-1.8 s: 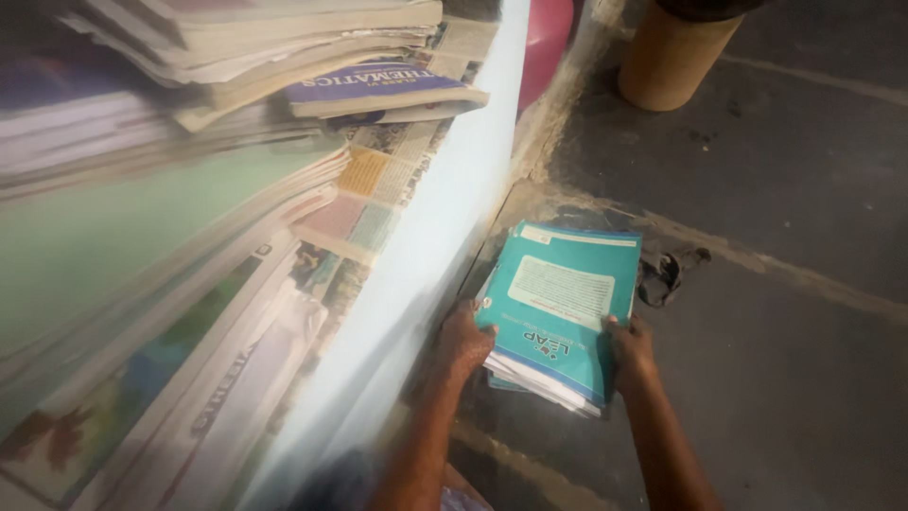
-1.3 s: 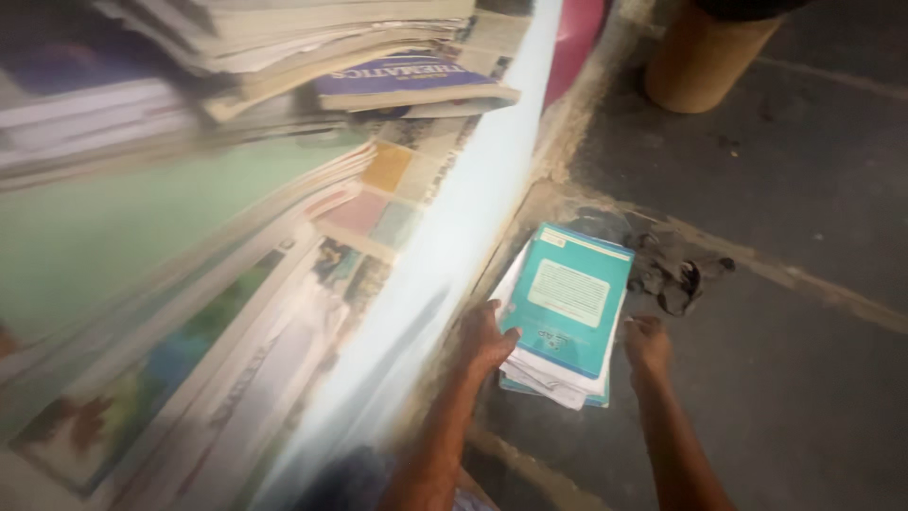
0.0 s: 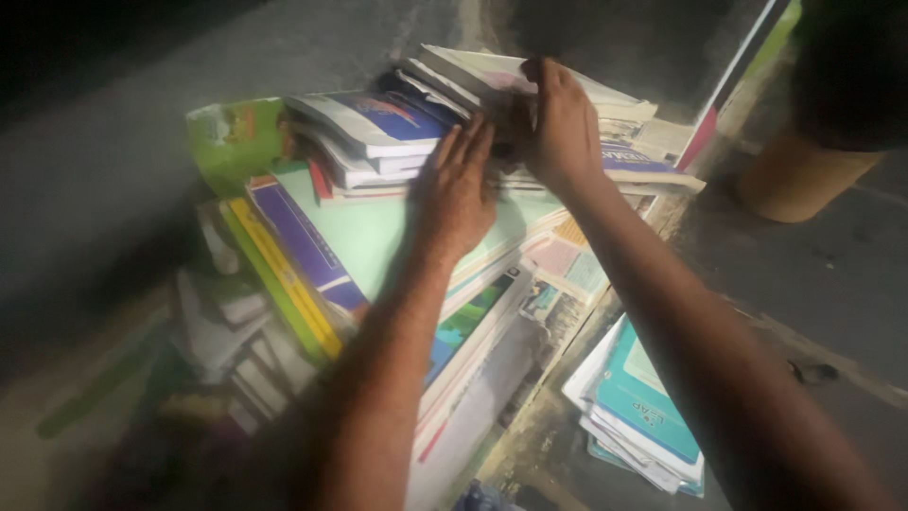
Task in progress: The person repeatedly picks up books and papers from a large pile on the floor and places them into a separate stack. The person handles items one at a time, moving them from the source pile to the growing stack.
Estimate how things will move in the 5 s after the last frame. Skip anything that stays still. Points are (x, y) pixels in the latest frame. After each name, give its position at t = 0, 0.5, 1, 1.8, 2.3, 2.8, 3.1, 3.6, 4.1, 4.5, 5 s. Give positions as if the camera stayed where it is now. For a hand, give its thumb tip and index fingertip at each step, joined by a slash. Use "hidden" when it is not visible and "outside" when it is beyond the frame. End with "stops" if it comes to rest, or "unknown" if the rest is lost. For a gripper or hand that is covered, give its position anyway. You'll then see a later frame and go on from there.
white coverless book with pink patch: (528, 77) (528, 75) (529, 89) (561, 161) (652, 292) (725, 374) (691, 398) (668, 397) (655, 396) (642, 407) (642, 407)
left hand: (479, 177)/(485, 121) (479, 180)/(486, 130) (479, 183)/(488, 119) (532, 260)/(537, 232) (640, 400)/(612, 345) (629, 362)/(611, 359) (598, 382)/(594, 378) (601, 394)/(594, 372) (616, 409)/(599, 388) (638, 380)/(622, 358) (572, 248)/(562, 218)
right hand: (518, 109)/(529, 67) (512, 122)/(525, 113) (552, 115)/(562, 120) (687, 229)/(662, 227) (703, 338)/(692, 320) (818, 412)/(806, 393) (773, 420)/(756, 409) (731, 415)/(722, 411) (685, 410)/(677, 400) (683, 395)/(666, 391) (645, 312)/(619, 308)

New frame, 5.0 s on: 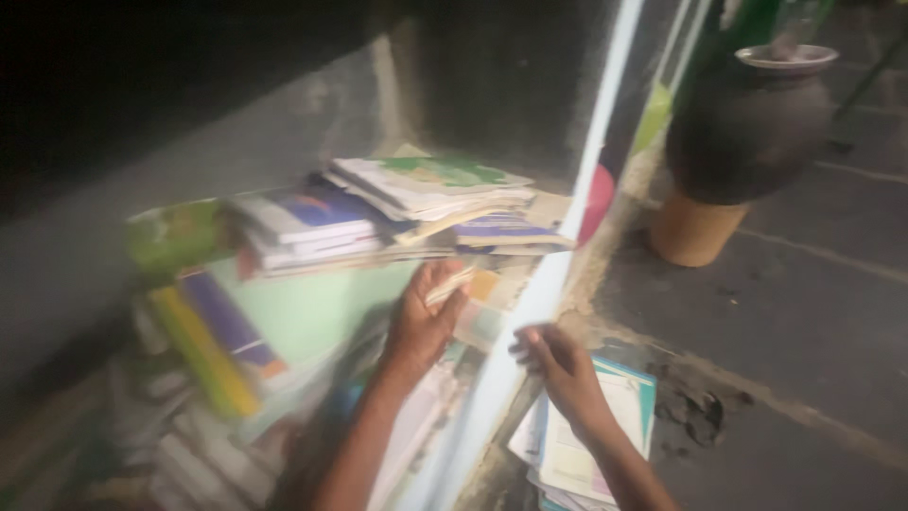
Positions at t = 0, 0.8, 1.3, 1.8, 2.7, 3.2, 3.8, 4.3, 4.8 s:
green book with colorful hands cover: (433, 179) (424, 168) (424, 176) (396, 210) (400, 235) (545, 188) (595, 321) (597, 371) (603, 415)
left hand: (465, 289)/(458, 266) (390, 254)/(376, 231) (389, 259)/(383, 242) (358, 255)/(354, 261) (328, 266)/(325, 251) (408, 275)/(398, 256) (516, 322)/(516, 334) (537, 367)/(528, 384) (562, 421)/(544, 406)
right hand: (532, 336)/(516, 336) (386, 209)/(404, 207) (418, 196)/(425, 200) (411, 265)/(411, 255) (491, 270)/(463, 236) (628, 240)/(623, 221) (685, 302)/(681, 300) (652, 394)/(652, 377) (641, 436)/(637, 427)

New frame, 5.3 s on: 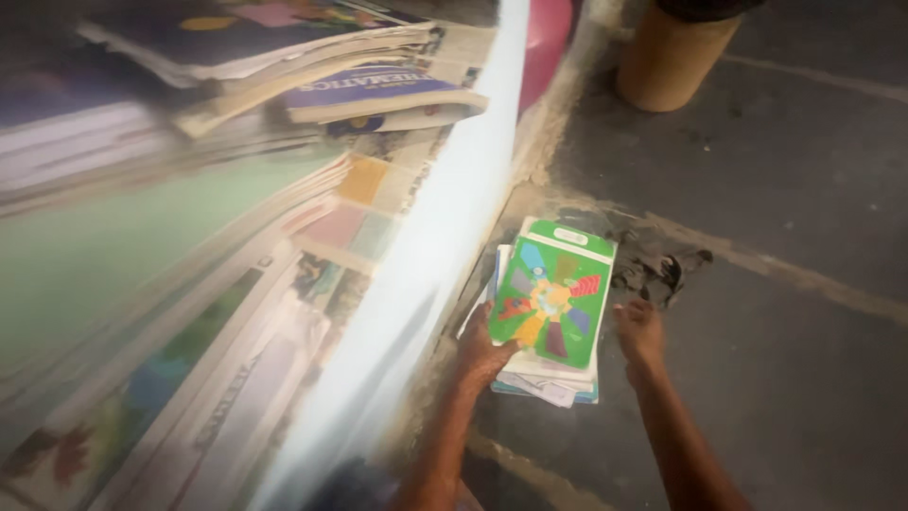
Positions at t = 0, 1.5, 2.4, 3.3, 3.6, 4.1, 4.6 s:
green book with colorful hands cover: (553, 295) (519, 348) (519, 348) (519, 348) (519, 348) (519, 348) hidden
navy book with light bulb cover: (255, 28) (296, 17) (324, 100) (486, 193) (565, 214) (582, 274) (560, 292)
left hand: (517, 342)/(489, 300) (209, 200)/(153, 127) (36, 172)/(49, 148) (387, 326)/(371, 281) (483, 309)/(475, 283) (518, 324)/(497, 299) (525, 318)/(473, 276)
right hand: (616, 305)/(628, 299) (190, 88)/(203, 69) (314, 272)/(303, 251) (552, 299)/(558, 277) (623, 314)/(628, 290) (639, 328)/(640, 317) (593, 318)/(614, 307)

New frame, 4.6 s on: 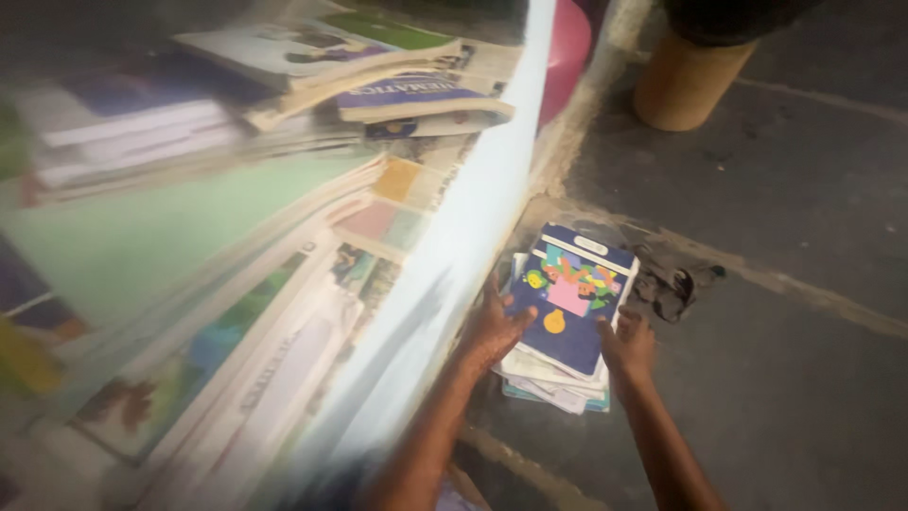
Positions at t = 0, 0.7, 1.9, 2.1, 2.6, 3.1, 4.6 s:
green and white book with girl illustration: (319, 45) (319, 45) (324, 45) (328, 54) (318, 104) (350, 137) (582, 292)
left hand: (534, 313)/(487, 275) (305, 158)/(252, 83) (303, 193)/(250, 116) (297, 168)/(244, 102) (197, 142)/(73, 112) (220, 159)/(161, 127) (509, 331)/(496, 301)
right hand: (599, 320)/(620, 311) (419, 234)/(429, 215) (309, 84)/(304, 63) (314, 103)/(309, 84) (358, 195)/(354, 178) (421, 260)/(410, 247) (635, 369)/(625, 360)

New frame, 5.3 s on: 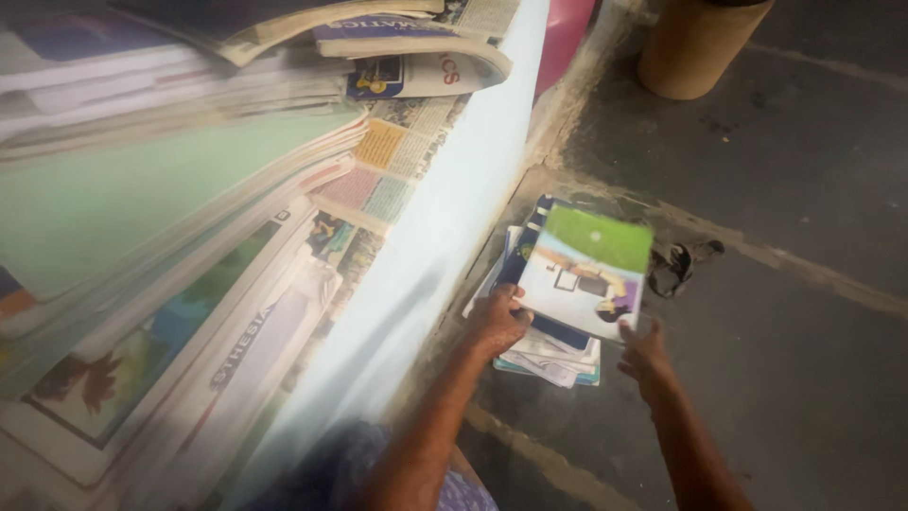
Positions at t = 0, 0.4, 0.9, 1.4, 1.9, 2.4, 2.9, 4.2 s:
green and white book with girl illustration: (586, 273) (560, 289) stops
navy book with green tree cover: (270, 17) (270, 17) (270, 17) outside outside outside outside (565, 75)
left hand: (529, 317)/(518, 295) (499, 268)/(495, 252) (275, 124)/(270, 97) (270, 114)/(252, 90) (251, 102)/(214, 71) (182, 84)/(99, 16) (232, 57)/outside (409, 186)/(387, 160)
right hand: (621, 322)/(652, 319) (557, 300)/(574, 276) (407, 196)/(416, 178) (271, 49)/outside (204, 30)/(170, 10) outside outside (542, 217)/(592, 170)

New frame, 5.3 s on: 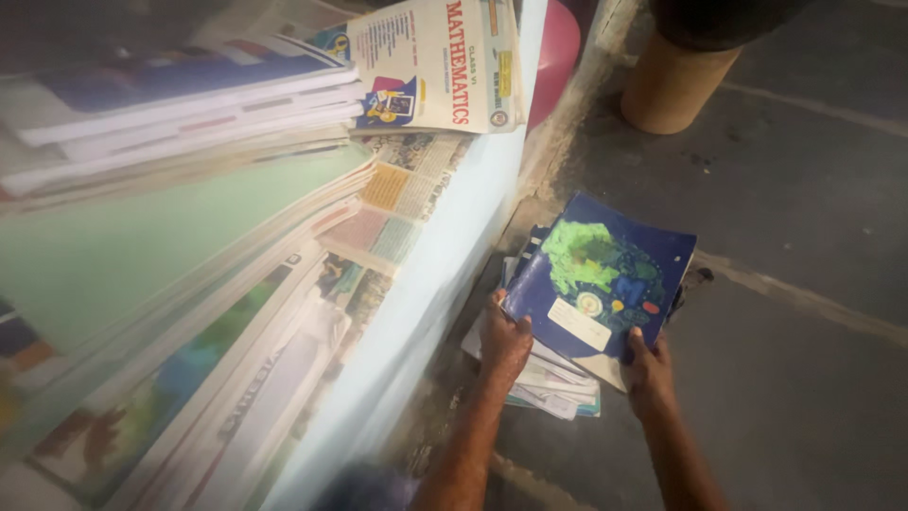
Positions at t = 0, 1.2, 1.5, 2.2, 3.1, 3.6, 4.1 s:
navy book with green tree cover: (602, 284) (552, 324) (552, 324) (552, 324) (552, 324) (552, 324) hidden
blue and orange striped book: (177, 82) (177, 82) (140, 88) (154, 109) (375, 218) (494, 260) (586, 302)
left hand: (524, 317)/(504, 294) (154, 127)/(58, 63) (87, 168)/(36, 128) (179, 203)/(109, 167) (264, 312)/(220, 264) (474, 389)/(450, 338) (517, 290)/(500, 240)
right hand: (634, 333)/(636, 319) (302, 173)/(294, 149) (161, 192)/(130, 147) (185, 187)/(132, 157) (402, 316)/(423, 280) (564, 305)/(589, 254) (623, 329)/(632, 310)

